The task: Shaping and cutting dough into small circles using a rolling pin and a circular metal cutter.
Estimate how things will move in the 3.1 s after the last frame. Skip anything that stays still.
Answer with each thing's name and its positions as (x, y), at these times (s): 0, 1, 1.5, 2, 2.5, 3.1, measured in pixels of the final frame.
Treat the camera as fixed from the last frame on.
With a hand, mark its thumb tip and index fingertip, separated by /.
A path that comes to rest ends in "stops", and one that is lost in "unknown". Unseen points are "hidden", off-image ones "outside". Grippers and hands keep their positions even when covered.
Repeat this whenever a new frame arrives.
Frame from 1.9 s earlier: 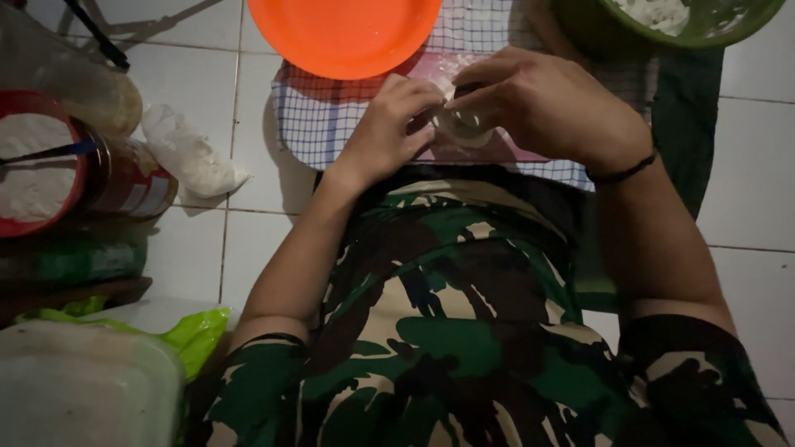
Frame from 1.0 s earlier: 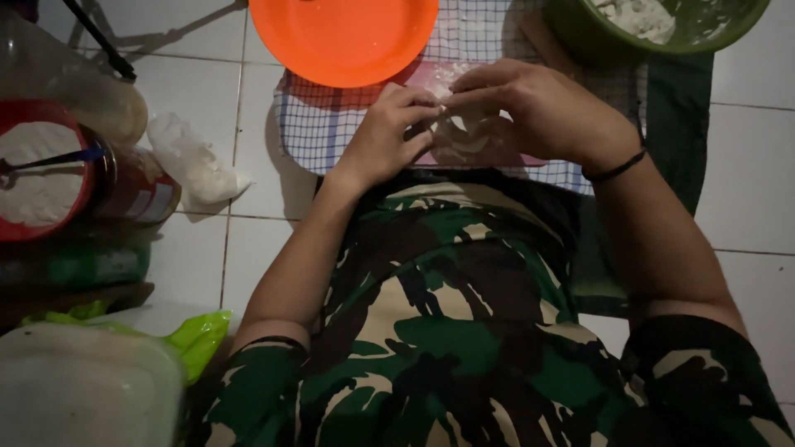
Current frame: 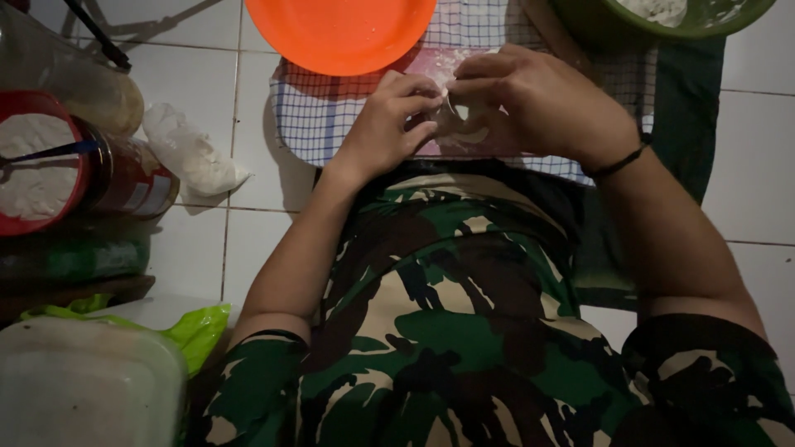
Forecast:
round metal cutter cup: (468, 114) outside outside stops
ring of dough trimmings: hidden (470, 137) (470, 137) (470, 137) (477, 133) (501, 89)
left hand: (432, 127)/(440, 108) (445, 132)/(438, 110) (437, 108)/(431, 92) (441, 102)/(432, 95) (480, 89)/(480, 47) (494, 86)/(498, 43)
right hand: (486, 131)/(450, 93) (467, 7)/outside (506, 80)/(501, 68) (514, 87)/(509, 74) (500, 106)/(496, 70) (518, 115)/(506, 70)

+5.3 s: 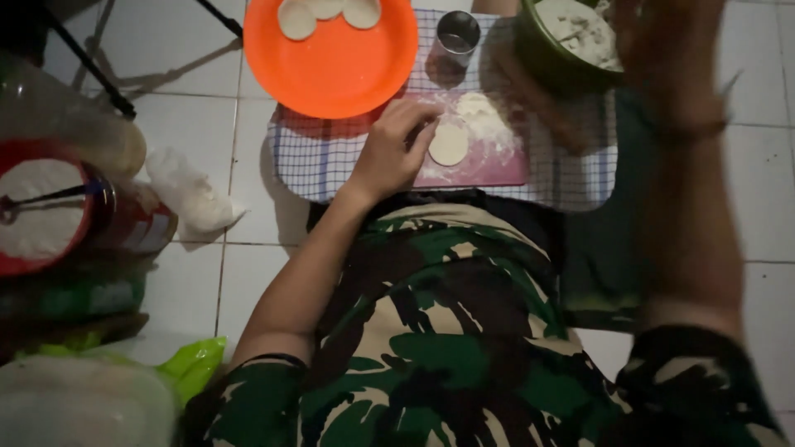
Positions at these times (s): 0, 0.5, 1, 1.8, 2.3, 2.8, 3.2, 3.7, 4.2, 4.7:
flat dough circle: (448, 144) (439, 147) (437, 128) (333, 36) (328, 31) (332, 39) (334, 46) stops
left hand: (435, 131)/(440, 115) (435, 121)/(439, 107) (438, 138)/(439, 121) (320, 30)/(313, 24) (319, 18)/(308, 19) outside (537, 47)/(545, 23) (550, 55)/(564, 25) (551, 66)/(553, 37) (548, 67)/(548, 34)
right hand: (586, 7)/(609, 39) (445, 159)/(448, 133) (446, 131)/(445, 117) (341, 26)/(335, 22) (333, 16)/(333, 6) outside (569, 67)/(577, 43) (592, 43)/(593, 35) (610, 43)/(603, 24) (608, 42)/(613, 27)

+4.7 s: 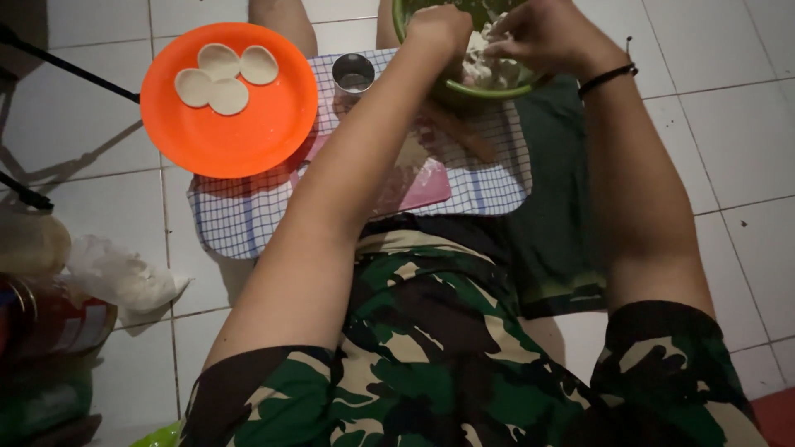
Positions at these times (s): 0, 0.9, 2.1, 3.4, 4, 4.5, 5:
small lump of dough: hidden hidden (462, 31) (482, 15) hidden hidden outside
left hand: (452, 78)/(445, 48) (454, 66)/(445, 43) (444, 46)/(432, 46) (442, 18)/(459, 13) (450, 42)/(446, 39) (441, 59)/(442, 45) (493, 19)/outside
right hand: (494, 53)/(497, 37) (503, 14)/(516, 11) (484, 35)/(478, 29) (478, 30)/(490, 24) (504, 4)/(503, 2) unknown

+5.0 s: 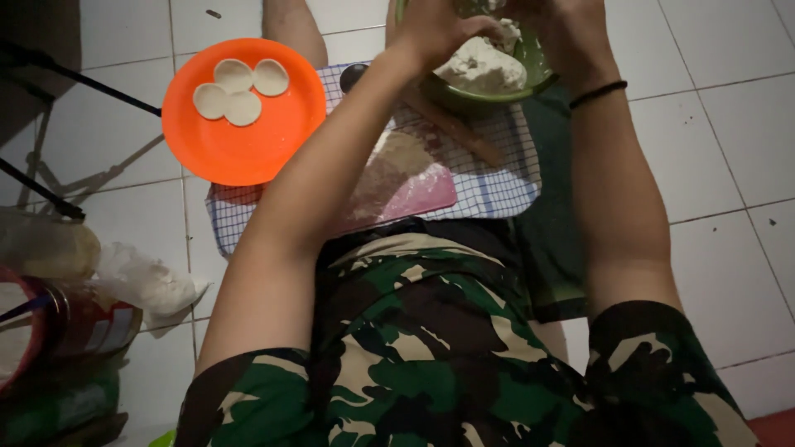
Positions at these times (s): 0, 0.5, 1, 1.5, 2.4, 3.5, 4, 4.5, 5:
small lump of dough: (496, 5) (402, 101) (386, 157) (385, 154) (389, 150) (377, 158) (386, 153) (374, 149) (382, 146)
left hand: (502, 26)/(480, 2) (397, 96)/(388, 97) (374, 151)/(379, 144) (379, 160)/(379, 153) (380, 158)/(380, 145) (376, 156)/(374, 144) (382, 160)/(381, 141) (376, 151)/(372, 136) (365, 146)/(371, 140)

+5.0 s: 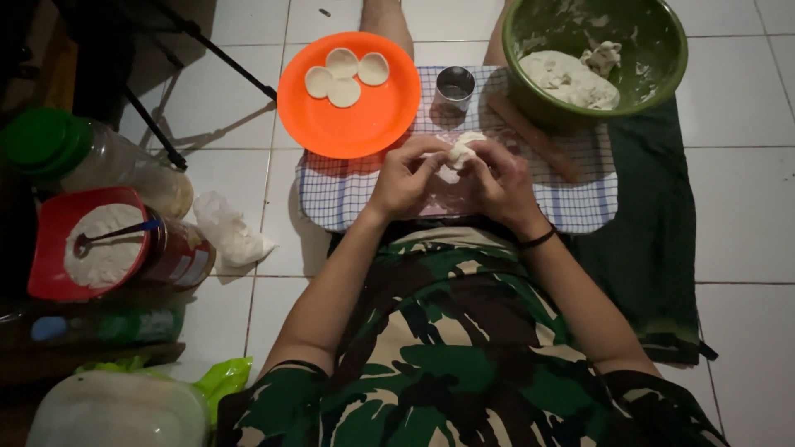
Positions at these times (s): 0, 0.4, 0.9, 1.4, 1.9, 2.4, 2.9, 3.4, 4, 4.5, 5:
small lump of dough: (461, 155) (460, 162) (453, 162) (465, 163) (454, 165) (471, 154) (457, 156) (466, 155) (449, 163) (453, 169) (460, 164)
left hand: (445, 153)/(451, 148) (461, 171)/(465, 152) (453, 159)/(452, 148) (459, 174)/(460, 151) (453, 166)/(453, 155) (464, 179)/(458, 137) (452, 165)/(455, 147) (461, 177)/(458, 136) (458, 171)/(459, 157) (457, 181)/(457, 149) (461, 177)/(458, 147)
right hand: (465, 156)/(459, 149) (470, 158)/(461, 151) (452, 176)/(452, 148) (469, 165)/(474, 142) (453, 178)/(460, 142) (470, 158)/(471, 149) (471, 160)/(468, 149) (474, 159)/(464, 148) (473, 165)/(457, 158) (451, 178)/(449, 153) (463, 164)/(457, 162)

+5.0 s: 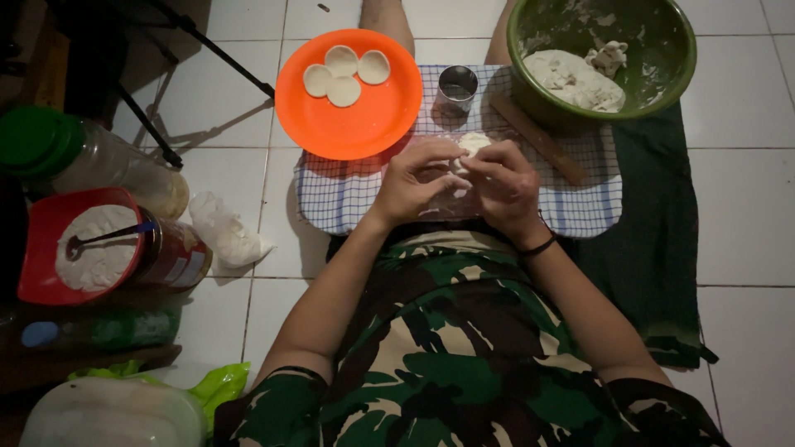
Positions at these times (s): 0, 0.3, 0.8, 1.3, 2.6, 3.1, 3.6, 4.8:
small lump of dough: (461, 165) (454, 164) (459, 160) (464, 163) (459, 173) (476, 149) (487, 150) (454, 165)
left hand: (462, 178)/(459, 147) (462, 170)/(461, 149) (454, 163)/(442, 126) (461, 170)/(460, 152) (453, 171)/(444, 148) (463, 171)/(457, 146) (438, 143)/(440, 138) (453, 164)/(449, 152)
right hand: (464, 165)/(458, 163) (455, 170)/(456, 153) (453, 174)/(458, 146) (467, 161)/(465, 157) (467, 176)/(460, 165) (476, 153)/(480, 146) (488, 153)/(484, 147) (470, 154)/(464, 166)

